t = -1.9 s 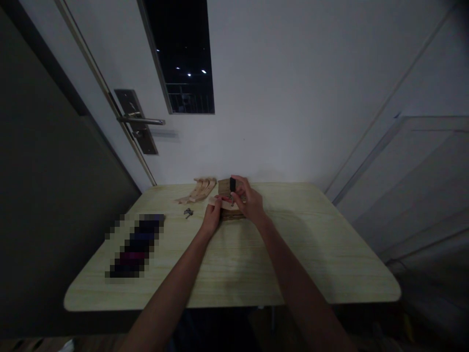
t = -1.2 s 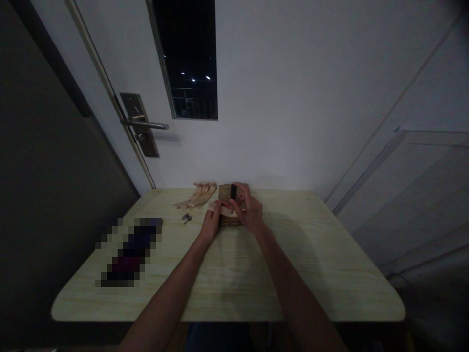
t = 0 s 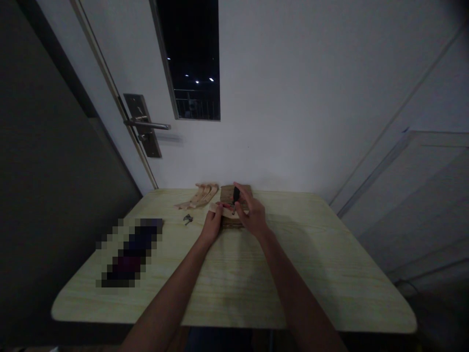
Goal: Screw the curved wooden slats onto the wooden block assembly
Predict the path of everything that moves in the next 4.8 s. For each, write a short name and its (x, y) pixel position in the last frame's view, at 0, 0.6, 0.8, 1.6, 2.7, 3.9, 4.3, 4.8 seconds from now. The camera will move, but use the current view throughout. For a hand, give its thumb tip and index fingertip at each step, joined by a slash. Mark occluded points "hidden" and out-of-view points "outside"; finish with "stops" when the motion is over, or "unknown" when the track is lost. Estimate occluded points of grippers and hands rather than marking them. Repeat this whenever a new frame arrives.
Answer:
black-handled screwdriver: (236, 197) (236, 196) (235, 196) (235, 197) (237, 197) (239, 196) (265, 187) (263, 194)
left hand: (223, 203)/(228, 209) (224, 204)/(229, 207) (219, 201)/(220, 199) (228, 216)/(221, 204) (227, 214)/(221, 207) (225, 214)/(221, 206) (225, 214)/(222, 204) (227, 216)/(223, 211)
right hand: (236, 202)/(234, 186) (235, 202)/(234, 187) (236, 201)/(233, 187) (231, 201)/(232, 189) (234, 202)/(234, 188) (235, 201)/(237, 187) (262, 192)/(268, 175) (257, 191)/(255, 185)

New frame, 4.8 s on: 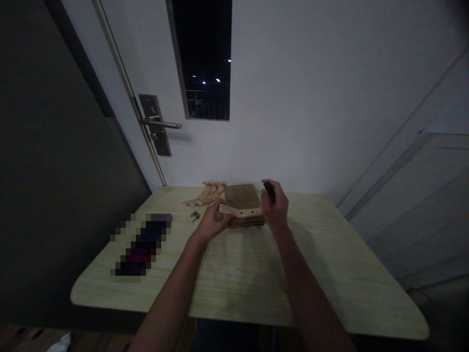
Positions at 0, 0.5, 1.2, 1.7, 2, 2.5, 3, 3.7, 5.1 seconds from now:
black-handled screwdriver: (270, 193) (260, 194) (251, 196) (248, 197) (245, 196) stops
right hand: (265, 190)/(263, 184) (254, 196)/(256, 194) (243, 197)/(247, 190) (242, 198)/(246, 185) (243, 201)/(241, 185) (241, 200)/(240, 188) (240, 201)/(239, 187) (241, 201)/(240, 187) (241, 201)/(243, 188)

